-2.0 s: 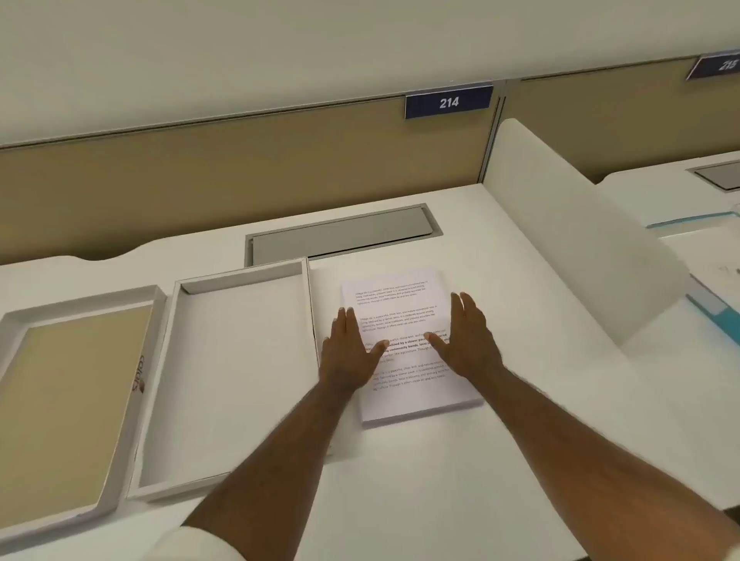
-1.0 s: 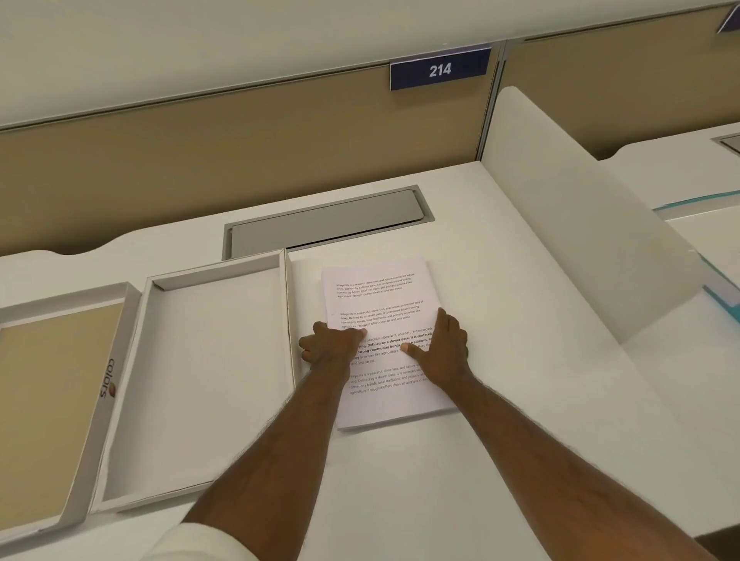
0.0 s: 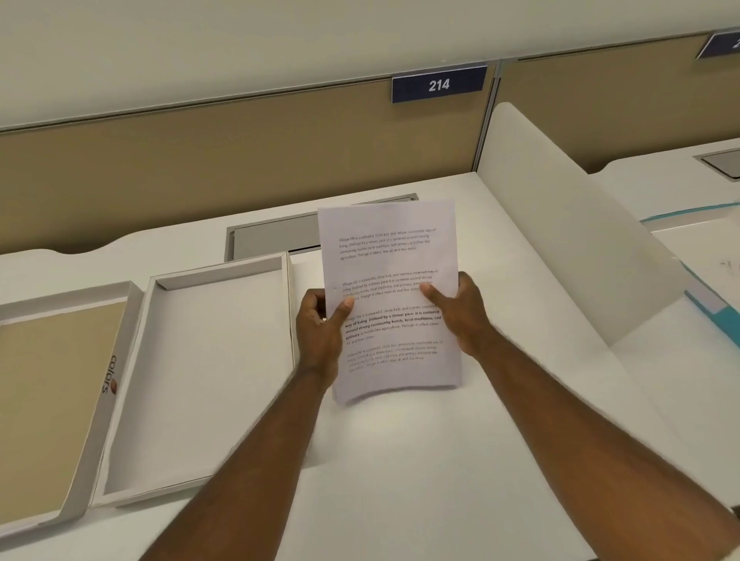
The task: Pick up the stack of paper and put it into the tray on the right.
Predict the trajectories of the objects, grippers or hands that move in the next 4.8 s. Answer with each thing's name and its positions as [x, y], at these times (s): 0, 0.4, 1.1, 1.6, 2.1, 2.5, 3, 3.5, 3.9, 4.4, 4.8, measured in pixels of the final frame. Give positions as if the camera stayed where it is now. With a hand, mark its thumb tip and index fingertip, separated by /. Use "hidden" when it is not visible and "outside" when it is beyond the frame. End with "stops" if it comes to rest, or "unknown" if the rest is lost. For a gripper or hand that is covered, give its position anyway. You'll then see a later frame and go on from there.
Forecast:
stack of printed paper: [391, 298] [386, 286] [385, 293] [383, 288] [293, 317] [223, 351] [209, 358] [220, 356] [222, 360] [220, 361] [214, 362]
left hand: [352, 302]/[343, 300] [343, 281]/[324, 272] [341, 300]/[321, 277] [331, 302]/[322, 296] [228, 324]/[222, 326] [159, 357]/[157, 360] [149, 363]/[148, 370] [161, 363]/[159, 368] [159, 378]/[159, 371] [171, 389]/[154, 360] [173, 385]/[163, 362]
right hand: [418, 284]/[434, 280] [419, 277]/[440, 262] [422, 305]/[444, 285] [430, 296]/[438, 282] [336, 302]/[341, 297] [266, 330]/[277, 324] [243, 342]/[258, 335] [250, 340]/[265, 334] [251, 346]/[270, 337] [241, 365]/[266, 343] [224, 364]/[244, 329]

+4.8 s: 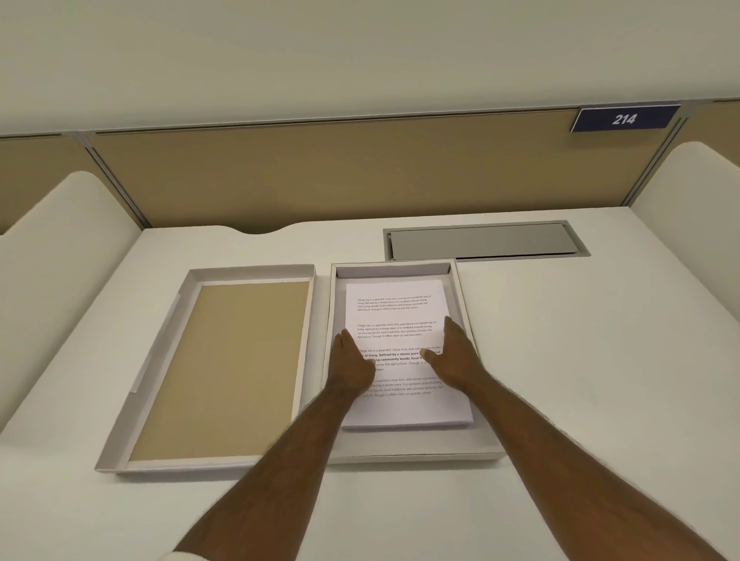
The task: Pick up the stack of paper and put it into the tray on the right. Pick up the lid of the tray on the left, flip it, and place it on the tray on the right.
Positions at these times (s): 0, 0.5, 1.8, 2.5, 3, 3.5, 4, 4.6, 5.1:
stack of printed paper: [401, 349] [402, 382] [402, 382] [402, 382] [402, 382] [402, 382] [402, 382] [402, 382] hidden
green and white box lid: [225, 364] [225, 364] [243, 363] [293, 247] [352, 251] [359, 167] [352, 223] [379, 289] [399, 319]
left hand: [370, 363]/[357, 341] [351, 362]/[330, 328] [117, 423]/[130, 398] [179, 314]/[197, 299] [310, 316]/[306, 285] [396, 288]/[403, 276] [290, 297]/[264, 277] [307, 298]/[304, 282] [329, 319]/[321, 305]
right hand: [421, 352]/[434, 324] [384, 354]/[383, 311] [296, 392]/[295, 348] [391, 290]/[383, 245] [436, 260]/[440, 234] [335, 240]/[371, 197] [442, 257]/[450, 222] [453, 252]/[450, 248] [465, 292]/[474, 283]

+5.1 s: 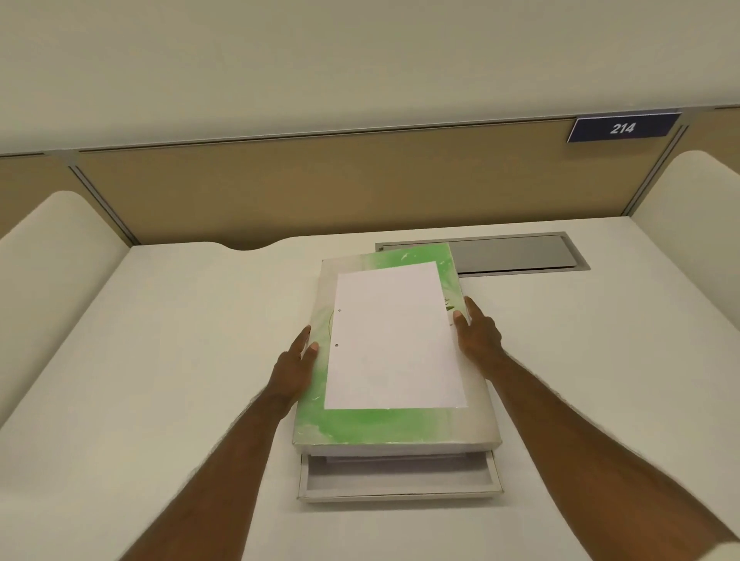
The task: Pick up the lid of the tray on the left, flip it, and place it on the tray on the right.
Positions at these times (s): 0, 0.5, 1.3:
green and white box lid: [392, 338] [396, 371] [394, 378]
left hand: [314, 344]/[308, 328] [315, 376]/[308, 355] [336, 388]/[322, 357]
right hand: [457, 314]/[468, 302] [460, 342]/[466, 322] [443, 365]/[452, 340]

